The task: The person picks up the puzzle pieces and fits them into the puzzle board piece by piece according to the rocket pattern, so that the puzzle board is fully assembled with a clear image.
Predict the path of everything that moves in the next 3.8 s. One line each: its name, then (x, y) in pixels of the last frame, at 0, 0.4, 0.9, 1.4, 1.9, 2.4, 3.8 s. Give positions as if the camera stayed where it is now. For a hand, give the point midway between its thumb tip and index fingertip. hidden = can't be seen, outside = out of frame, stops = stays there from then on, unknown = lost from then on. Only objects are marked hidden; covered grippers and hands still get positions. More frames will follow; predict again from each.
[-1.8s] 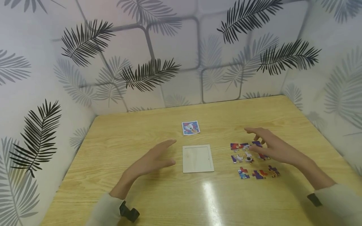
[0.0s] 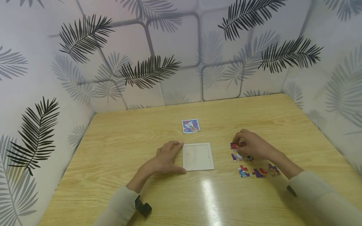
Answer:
red and purple corner puzzle piece: (234, 146) (234, 146) (231, 144) (226, 143) (219, 142) (209, 143) (192, 146)
right hand: (231, 145) (232, 145) (229, 144) (224, 142) (218, 141) (209, 141) (193, 145)

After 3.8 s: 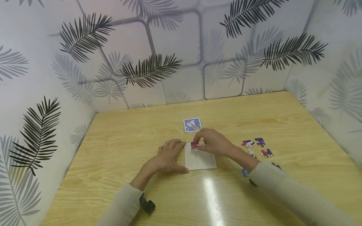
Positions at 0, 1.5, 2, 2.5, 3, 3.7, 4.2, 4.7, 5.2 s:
right hand: (195, 145) (191, 147) (191, 147) (190, 148) (192, 148) (195, 144) (202, 143) (210, 141) (220, 139)

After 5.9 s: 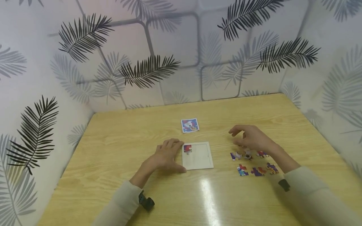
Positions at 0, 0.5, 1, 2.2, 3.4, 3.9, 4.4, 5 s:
white, red and purple edge puzzle piece: (245, 144) (245, 144) (245, 144) (244, 145) (237, 142) (228, 139) (218, 140) (208, 141)
right hand: (229, 136) (234, 136) (238, 137) (239, 143) (235, 138) (227, 136) (218, 137) (208, 137)

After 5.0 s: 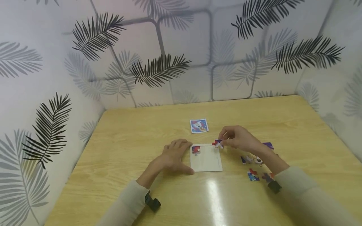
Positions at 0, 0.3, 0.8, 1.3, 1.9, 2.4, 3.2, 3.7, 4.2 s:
white, red and purple edge puzzle piece: (218, 144) (214, 145) (211, 147) (208, 148) (204, 150) stops
right hand: (218, 139) (214, 140) (211, 142) (208, 144) (205, 145) stops

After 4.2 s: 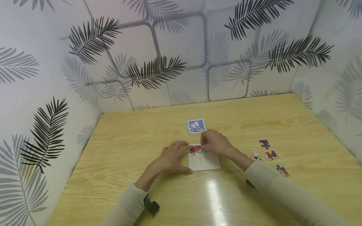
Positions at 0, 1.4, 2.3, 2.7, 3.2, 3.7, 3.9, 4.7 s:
right hand: (201, 144) (202, 142) (220, 133) (226, 133) (236, 132) (252, 132) (257, 134) (259, 138)

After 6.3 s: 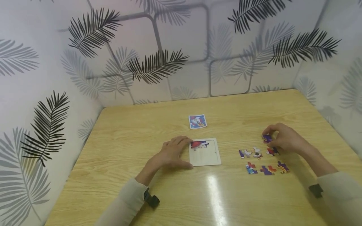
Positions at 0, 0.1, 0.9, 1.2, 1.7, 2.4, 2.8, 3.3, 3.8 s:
dark purple corner puzzle piece: (267, 138) (268, 138) (263, 135) (258, 135) (246, 136) (226, 138) (224, 138) (216, 141) (211, 144)
right hand: (258, 139) (259, 138) (255, 134) (250, 133) (240, 132) (224, 135) (222, 135) (214, 138) (210, 140)

